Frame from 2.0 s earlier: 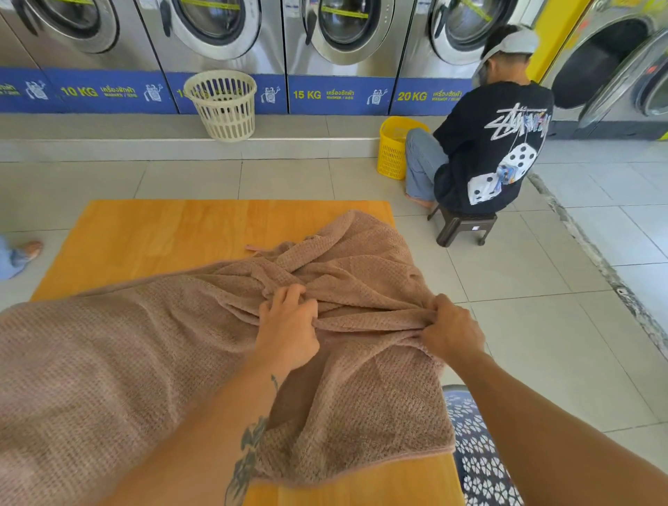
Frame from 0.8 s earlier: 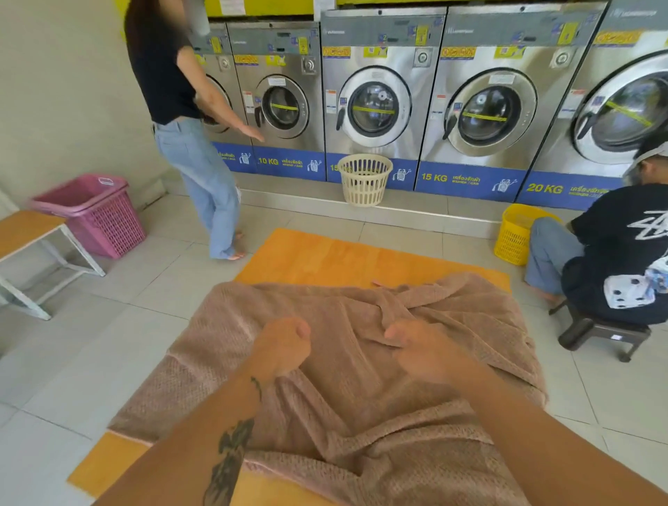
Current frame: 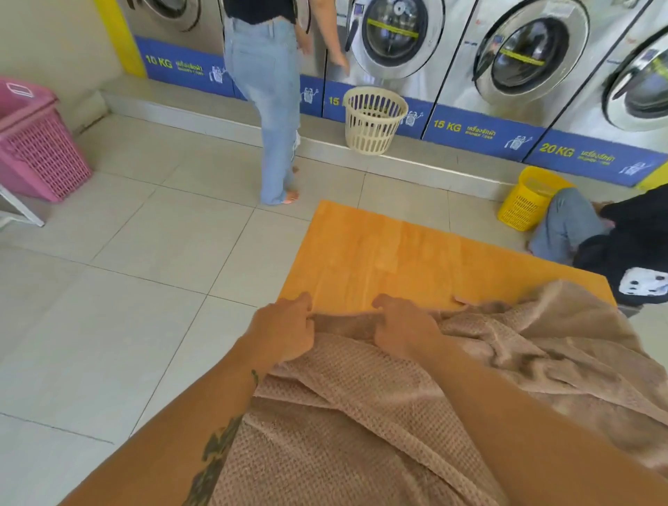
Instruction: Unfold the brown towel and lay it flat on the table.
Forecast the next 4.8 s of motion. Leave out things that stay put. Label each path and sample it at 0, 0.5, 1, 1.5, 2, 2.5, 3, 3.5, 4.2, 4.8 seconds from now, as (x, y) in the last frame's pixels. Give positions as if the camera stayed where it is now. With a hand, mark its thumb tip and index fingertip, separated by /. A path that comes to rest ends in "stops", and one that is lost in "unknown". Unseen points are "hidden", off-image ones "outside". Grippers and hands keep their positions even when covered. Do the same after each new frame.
brown towel: (407, 407) (382, 389) (392, 360) (375, 363) (363, 318) (401, 337) (452, 380) (479, 465) (436, 488) outside
left hand: (308, 321)/(309, 313) (289, 259)/(289, 258) (303, 309)/(303, 271) (287, 273)/(280, 275) (297, 214)/(293, 195) (302, 288)/(291, 285) (294, 383)/(301, 369) (271, 499)/(264, 490) outside outside
right hand: (382, 325)/(375, 308) (347, 298)/(340, 285) (368, 293)/(369, 261) (329, 276)/(325, 259) (356, 221)/(355, 197) (376, 291)/(385, 267) (392, 398)/(380, 369) outside outside outside

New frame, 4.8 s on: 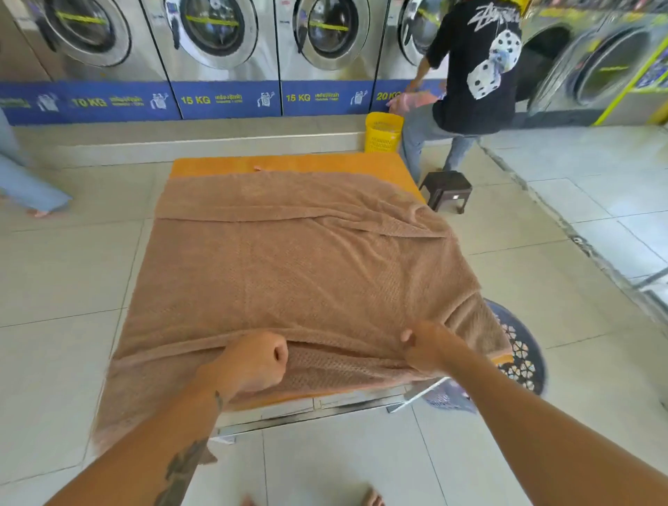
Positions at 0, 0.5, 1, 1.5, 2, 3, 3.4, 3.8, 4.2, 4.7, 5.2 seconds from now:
brown towel: (297, 276) (313, 286) (267, 279) (285, 258) (294, 231) (313, 216) (344, 217) (342, 221) (339, 221) (344, 217) (339, 226)
left hand: (278, 363)/(284, 369) (290, 358)/(300, 363) (170, 221)/(184, 224) (183, 175)/(193, 179) (244, 187)/(231, 169) (311, 160)/(315, 152) (361, 172)/(367, 144) (361, 169)/(361, 152) (361, 168)/(361, 155) (363, 167)/(363, 150) (362, 168)/(364, 148)
right hand: (411, 347)/(400, 343) (406, 338)/(396, 339) (256, 228)/(249, 226) (292, 195)/(296, 190) (331, 180)/(339, 174) (398, 168)/(394, 165) (405, 140)/(407, 138) (403, 155)/(400, 160) (385, 167)/(379, 167) (420, 133)/(422, 135) (396, 157)/(401, 160)

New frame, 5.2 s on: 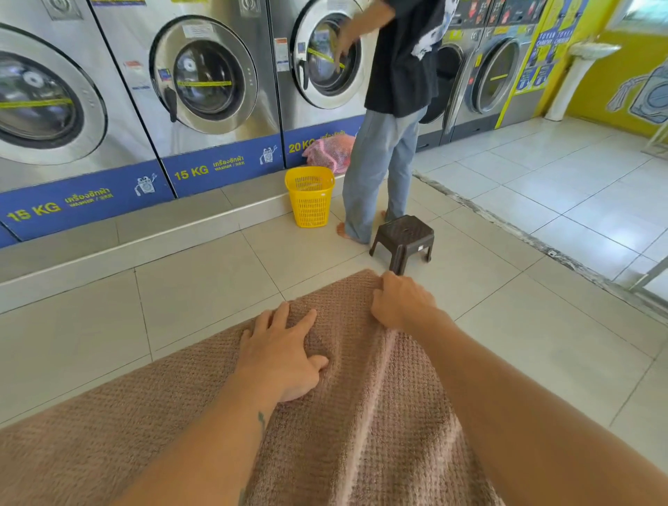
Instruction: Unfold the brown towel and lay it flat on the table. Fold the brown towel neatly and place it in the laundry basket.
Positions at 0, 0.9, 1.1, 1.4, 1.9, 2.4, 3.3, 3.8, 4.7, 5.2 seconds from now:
brown towel: (303, 417) (310, 499) (310, 499) outside outside outside outside outside outside outside
left hand: (325, 350)/(313, 298) outside unknown
right hand: (377, 293)/(384, 289) outside unknown

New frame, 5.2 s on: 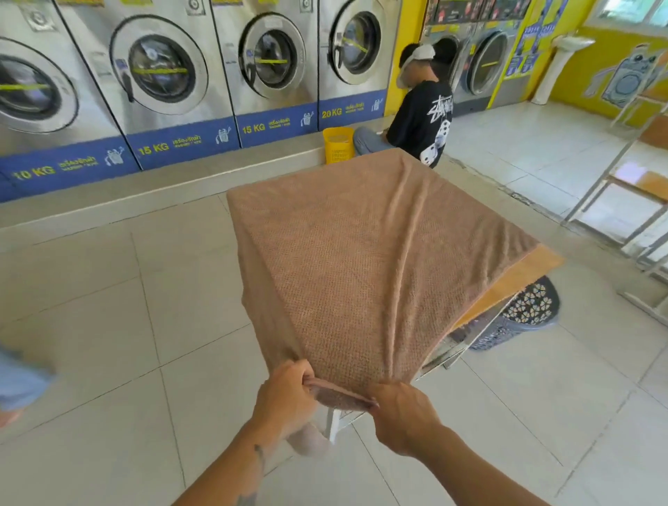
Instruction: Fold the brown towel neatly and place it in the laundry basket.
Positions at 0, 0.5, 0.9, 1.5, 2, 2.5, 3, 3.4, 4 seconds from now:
brown towel: (360, 261) (395, 266) (380, 247) (333, 239) (375, 237) (427, 223) (428, 213) (404, 209) (384, 221)
left hand: (312, 381)/(315, 385) (329, 388)/(335, 393) (280, 359)/(293, 357) (227, 305)/(242, 300) (314, 222)/(325, 227) (357, 185)/(377, 185) (384, 182)/(385, 196) (360, 180)/(357, 192) (240, 230)/(236, 233)
right hand: (376, 404)/(371, 403) (349, 396)/(351, 389) (389, 338)/(378, 332) (363, 287)/(356, 289) (328, 246)/(332, 220) (403, 215)/(399, 206) (429, 178)/(424, 181) (386, 169)/(389, 173) (421, 149)/(418, 155)

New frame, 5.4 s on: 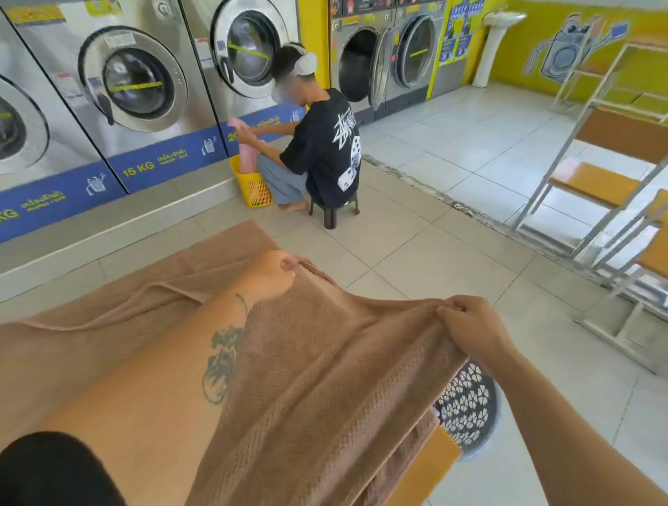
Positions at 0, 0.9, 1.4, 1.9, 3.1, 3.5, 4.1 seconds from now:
brown towel: (271, 365) (141, 505) outside outside outside outside outside
left hand: (290, 272)/(296, 262) outside outside outside outside outside outside
right hand: (445, 307)/(433, 316) outside outside outside outside outside outside

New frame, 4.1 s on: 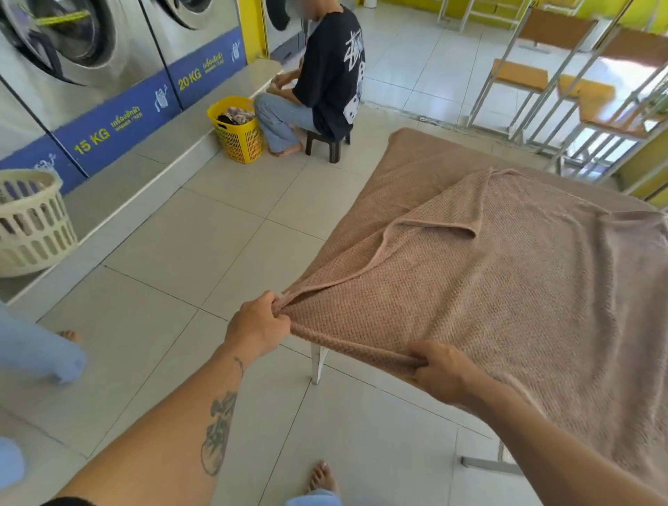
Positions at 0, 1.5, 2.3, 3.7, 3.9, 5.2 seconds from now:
brown towel: (506, 282) (655, 345) (567, 248) (547, 265) (557, 265) (504, 282)
left hand: (279, 313)/(283, 314) outside outside (648, 235)/(627, 231) (658, 243)/(637, 239) (565, 193)/(563, 186)
right hand: (425, 374)/(414, 376) outside outside (639, 155)/(629, 157) (625, 183)/(629, 187) (560, 153)/(550, 156)

